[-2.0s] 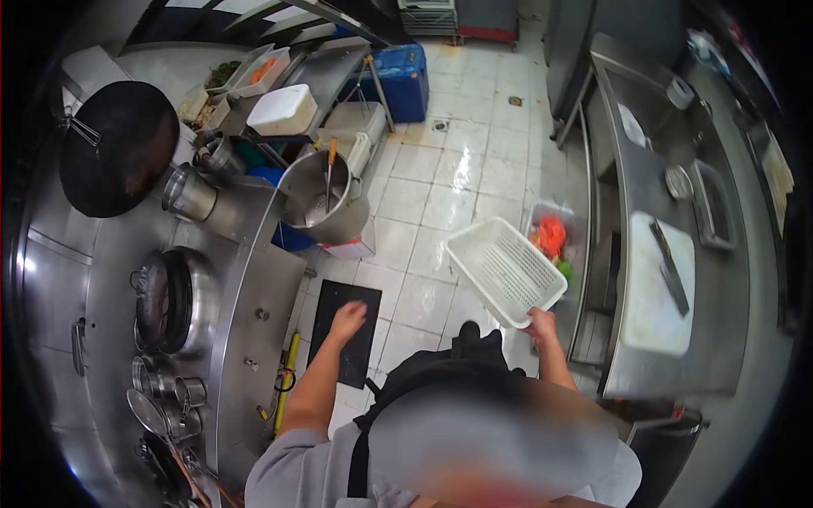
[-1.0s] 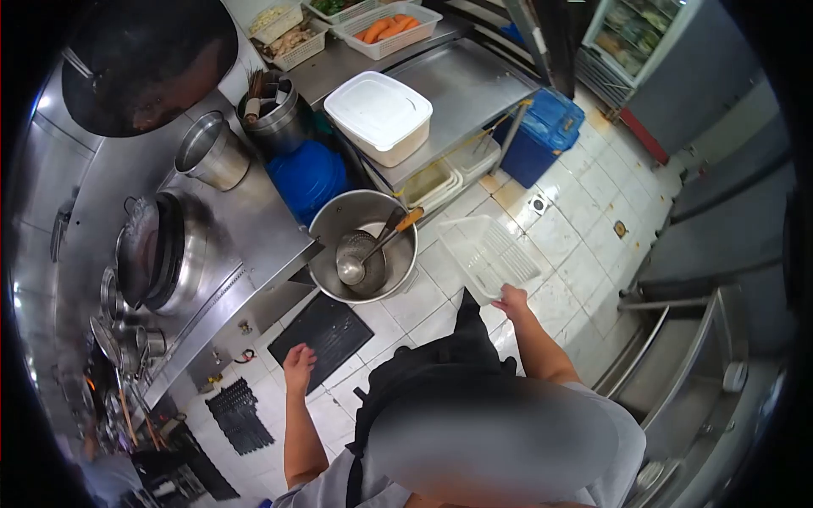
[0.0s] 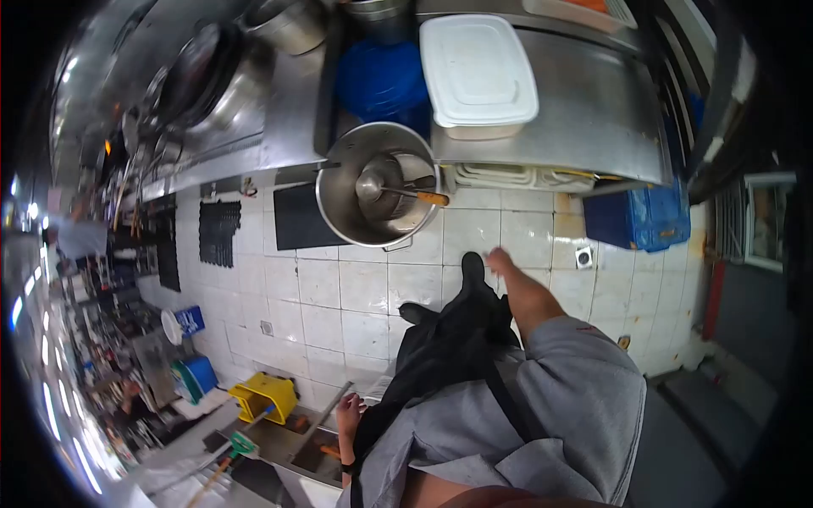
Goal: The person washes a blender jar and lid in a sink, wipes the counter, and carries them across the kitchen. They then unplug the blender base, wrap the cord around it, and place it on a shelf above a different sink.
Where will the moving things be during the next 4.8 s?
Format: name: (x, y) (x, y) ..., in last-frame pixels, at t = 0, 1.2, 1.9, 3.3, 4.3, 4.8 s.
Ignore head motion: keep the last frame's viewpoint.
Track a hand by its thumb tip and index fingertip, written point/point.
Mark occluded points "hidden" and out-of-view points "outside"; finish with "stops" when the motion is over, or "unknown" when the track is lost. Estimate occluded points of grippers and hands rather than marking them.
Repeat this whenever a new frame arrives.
left hand: (355, 395)/(356, 394) (286, 404)/(290, 403) (300, 411)/(305, 407) (219, 406)/(223, 406) (184, 407)/(187, 406) (181, 420)/(182, 419)
right hand: (482, 250)/(492, 257) (306, 283)/(315, 280) (226, 311)/(231, 306) (173, 344)/(176, 339) (146, 353)/(149, 352) (145, 383)/(148, 384)

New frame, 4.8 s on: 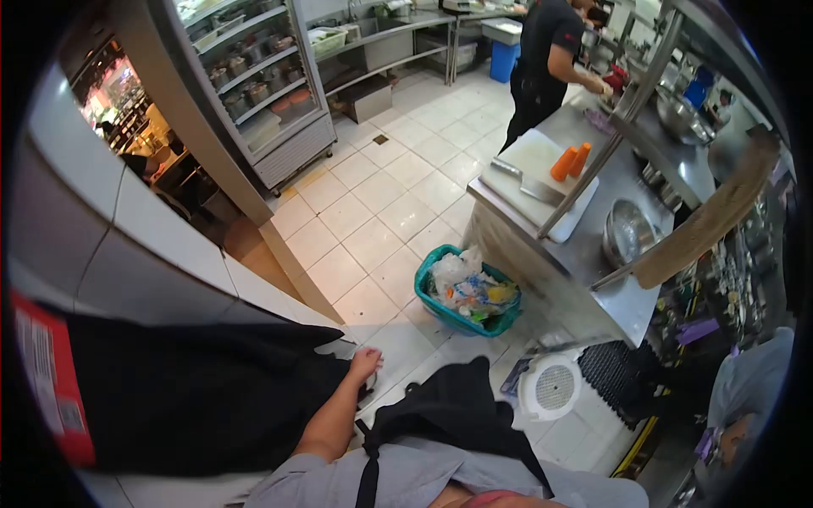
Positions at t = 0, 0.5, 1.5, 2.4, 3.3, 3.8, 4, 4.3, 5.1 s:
left hand: (380, 351)/(381, 353) (374, 228)/(373, 232) (300, 193)/(299, 198) (297, 201)/(296, 205) (335, 161)/(331, 167) (362, 139)/(358, 149) (367, 127)/(365, 137) (376, 97)/(370, 105) (403, 65)/(399, 69)
right hand: (532, 405)/(521, 409) (491, 303)/(473, 293) (373, 211)/(378, 219) (375, 185)/(382, 195) (430, 199)/(432, 210) (453, 160)/(458, 169) (452, 144)/(457, 152) (452, 134)/(457, 141) (489, 63)/(490, 66)

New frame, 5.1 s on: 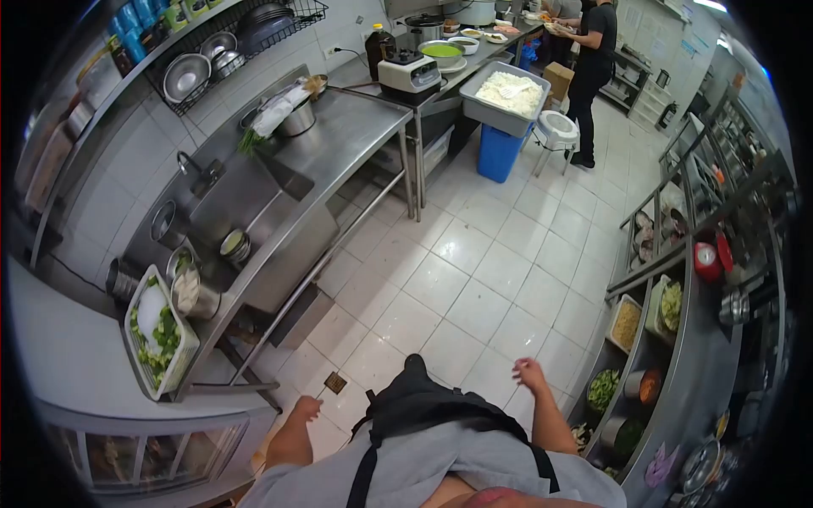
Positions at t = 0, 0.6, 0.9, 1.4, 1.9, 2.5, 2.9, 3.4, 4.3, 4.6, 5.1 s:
black power cord with plug: (353, 53) (353, 53) (353, 53) (353, 53) (353, 53) (393, 49) (399, 48) (398, 52) (401, 52) (403, 49) (405, 28)
left hand: (325, 402)/(322, 408) (412, 213)/(409, 218) (385, 240)/(384, 249) (381, 176)/(382, 183) (453, 179)/(457, 181) (442, 157)/(444, 164) (452, 170)/(451, 175) (452, 167)/(454, 175) (455, 166)/(457, 173) (458, 172)/(459, 178) (429, 151)/(435, 157)
right hand: (516, 363)/(516, 363) (545, 272)/(544, 278) (500, 131)/(500, 134) (416, 24)/(415, 28) (353, 42)/(352, 47) (368, 40)/(369, 41) (379, 37)/(377, 38) (377, 41)/(378, 41) (381, 40)/(383, 40) (386, 40)/(389, 41) (405, 15)/(411, 22)

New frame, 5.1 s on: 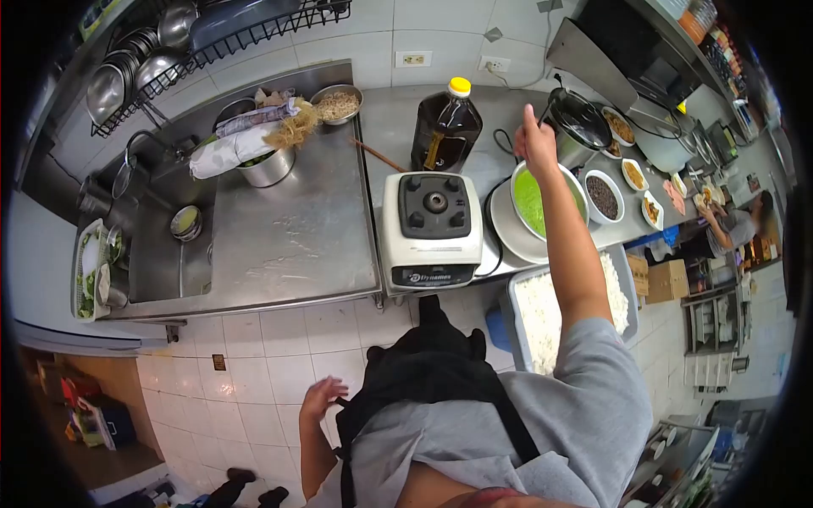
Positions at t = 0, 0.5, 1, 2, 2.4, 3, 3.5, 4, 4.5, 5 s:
white and black blender base: (432, 229) (431, 229) (430, 229) (439, 240) (444, 240) (446, 228) (439, 239) stops
black power cord with plug: (499, 140) (493, 201) (501, 193) (475, 214) (431, 201) (473, 188) (447, 193) (522, 207) (542, 244) (531, 239)
left hand: (330, 377)/(340, 381) (383, 278)/(376, 260) (383, 236)/(381, 223) (400, 278)/(432, 271) (422, 268)/(466, 265) (451, 282)/(473, 288) (397, 308)/(414, 308) (384, 244)/(390, 213) (501, 182)/(511, 169) (438, 174)/(435, 173)
right hand: (527, 109)/(526, 135) (489, 249)/(478, 264) (481, 229)/(468, 235) (458, 206)/(481, 211) (431, 205)/(456, 199) (382, 238)/(386, 232) (381, 255)/(399, 248) (736, 252)/(686, 253) (712, 336)/(695, 362) (687, 317)/(675, 333)

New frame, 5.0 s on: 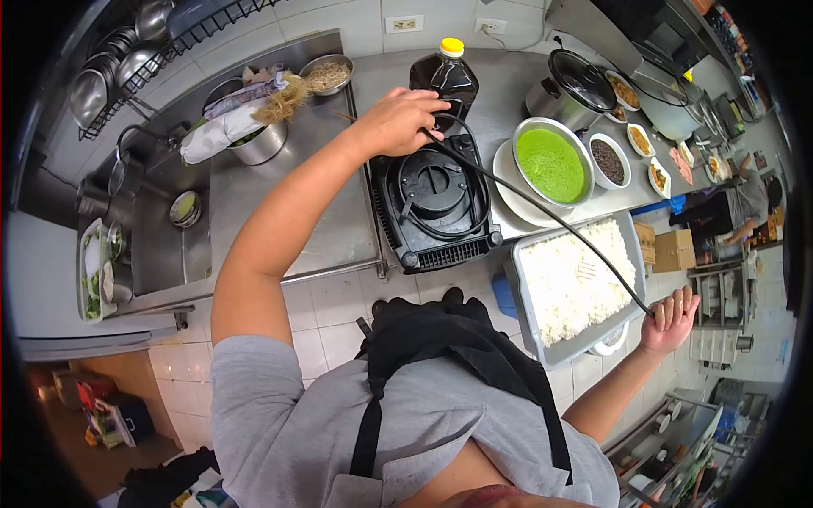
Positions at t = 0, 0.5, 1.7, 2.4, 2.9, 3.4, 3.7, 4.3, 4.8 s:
black power cord with plug: (533, 203) (530, 216) (517, 136) (516, 131) (514, 124) (543, 119) (577, 118) (582, 216) (581, 154)
left hand: (432, 137)/(429, 136) (424, 173)/(407, 158) (407, 209)/(421, 185) (435, 260)/(436, 225) (461, 273)/(437, 236) (457, 233)/(452, 227) (462, 218)/(475, 207) (459, 228)/(474, 172) (461, 215)/(477, 168)
right hand: (698, 293)/(685, 309) (673, 251)/(660, 266) (476, 204)/(484, 185) (481, 205)/(479, 188) (529, 174)/(521, 169) (648, 156)/(599, 162) (711, 190)/(678, 168) (724, 232)/(711, 213) (720, 206)/(707, 187)

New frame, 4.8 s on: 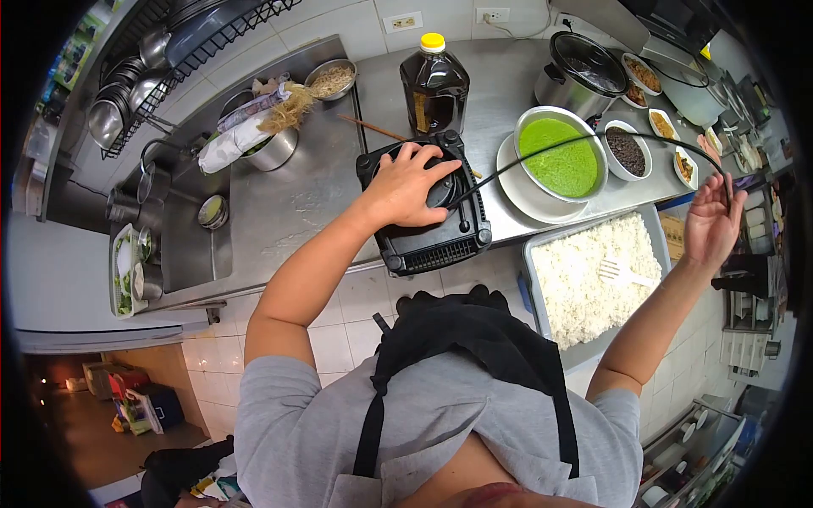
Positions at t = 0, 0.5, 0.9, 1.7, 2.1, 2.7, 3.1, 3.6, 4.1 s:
black power cord with plug: (565, 142) (501, 142) (469, 220) (450, 222) (456, 217) (457, 233) (460, 161) (411, 142) (428, 139)
left hand: (439, 215)/(455, 166) (449, 201)/(451, 140) (457, 171)/(440, 100) (427, 143)/(441, 129) (381, 167)/(392, 153) (382, 216)/(385, 164) (388, 217)/(381, 166) (391, 211)/(389, 158) (431, 151)/(416, 145)
right hand: (741, 198)/(725, 175) (604, 167)/(569, 195) (541, 207)/(526, 240) (531, 196)/(526, 229) (526, 199)/(513, 216) (497, 188)/(501, 206) (461, 145)/(467, 143) (436, 151)/(437, 144) (445, 156)/(445, 148)

